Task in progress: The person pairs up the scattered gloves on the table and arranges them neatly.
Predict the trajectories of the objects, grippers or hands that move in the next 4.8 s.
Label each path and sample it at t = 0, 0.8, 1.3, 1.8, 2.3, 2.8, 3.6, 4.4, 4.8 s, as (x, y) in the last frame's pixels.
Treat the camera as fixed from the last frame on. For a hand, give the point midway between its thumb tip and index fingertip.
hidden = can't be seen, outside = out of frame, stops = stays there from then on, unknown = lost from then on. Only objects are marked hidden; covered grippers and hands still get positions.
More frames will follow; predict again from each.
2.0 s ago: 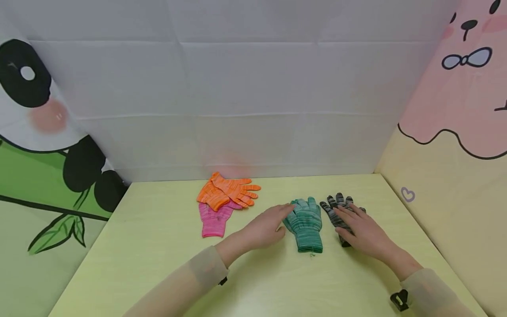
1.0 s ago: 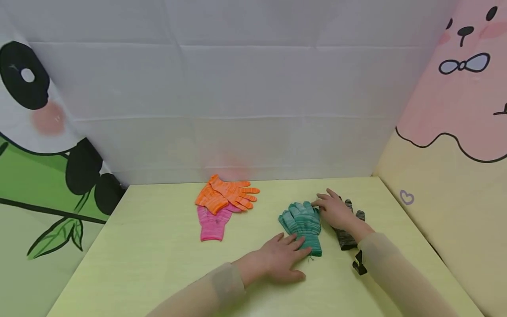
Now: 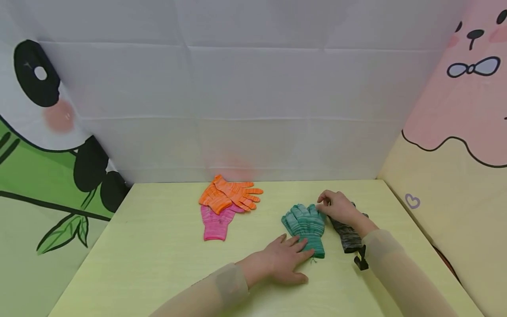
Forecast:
right hand: (311, 204) (311, 212) (310, 208) (306, 202) (302, 205) (302, 206) (310, 201) (305, 212) (311, 229)

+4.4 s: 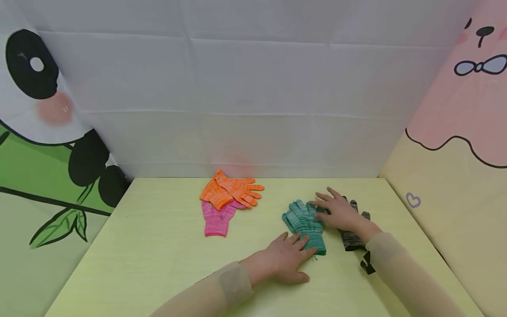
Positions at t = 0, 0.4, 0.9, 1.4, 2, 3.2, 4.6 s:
right hand: (307, 209) (313, 226) (311, 233) unknown

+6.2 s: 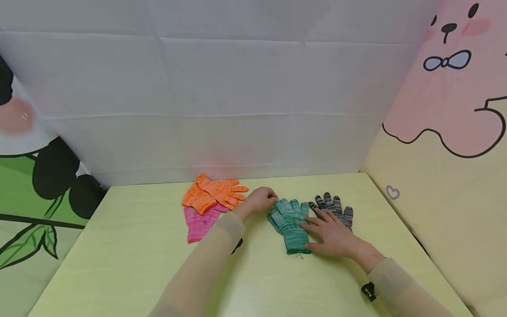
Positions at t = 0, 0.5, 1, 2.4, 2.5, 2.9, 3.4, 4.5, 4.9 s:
left hand: (270, 200) (267, 203) (267, 213) (276, 241) (277, 244) (279, 256) (280, 258) (284, 255) unknown

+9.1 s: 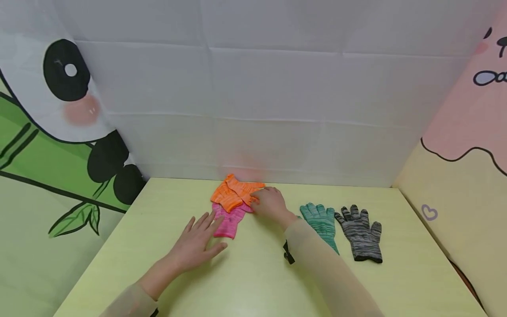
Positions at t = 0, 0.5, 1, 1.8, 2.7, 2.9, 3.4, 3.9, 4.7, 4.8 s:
orange knit glove: (248, 192) (247, 189) (245, 187) (249, 207) (253, 207) (254, 206) (253, 205) (262, 202) (284, 202) (286, 203)
left hand: (218, 229) (218, 229) (212, 230) (210, 230) (218, 232) (219, 232) (220, 232) (221, 235) (231, 241) (231, 241)
right hand: (245, 199) (242, 204) (246, 187) (254, 200) (256, 213) (257, 208) (248, 204) (258, 201) (287, 191) (289, 192)

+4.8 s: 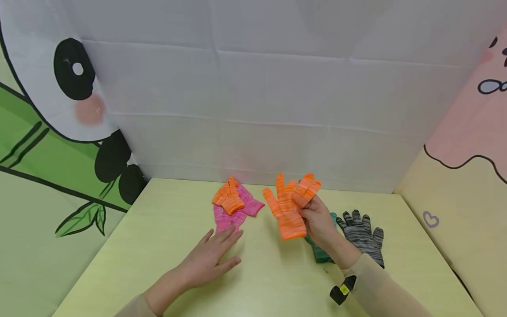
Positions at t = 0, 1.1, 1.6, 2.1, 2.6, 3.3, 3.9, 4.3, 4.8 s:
orange knit glove: (289, 207) (273, 236) stops
right hand: (292, 196) (283, 226) (284, 235) (277, 241) stops

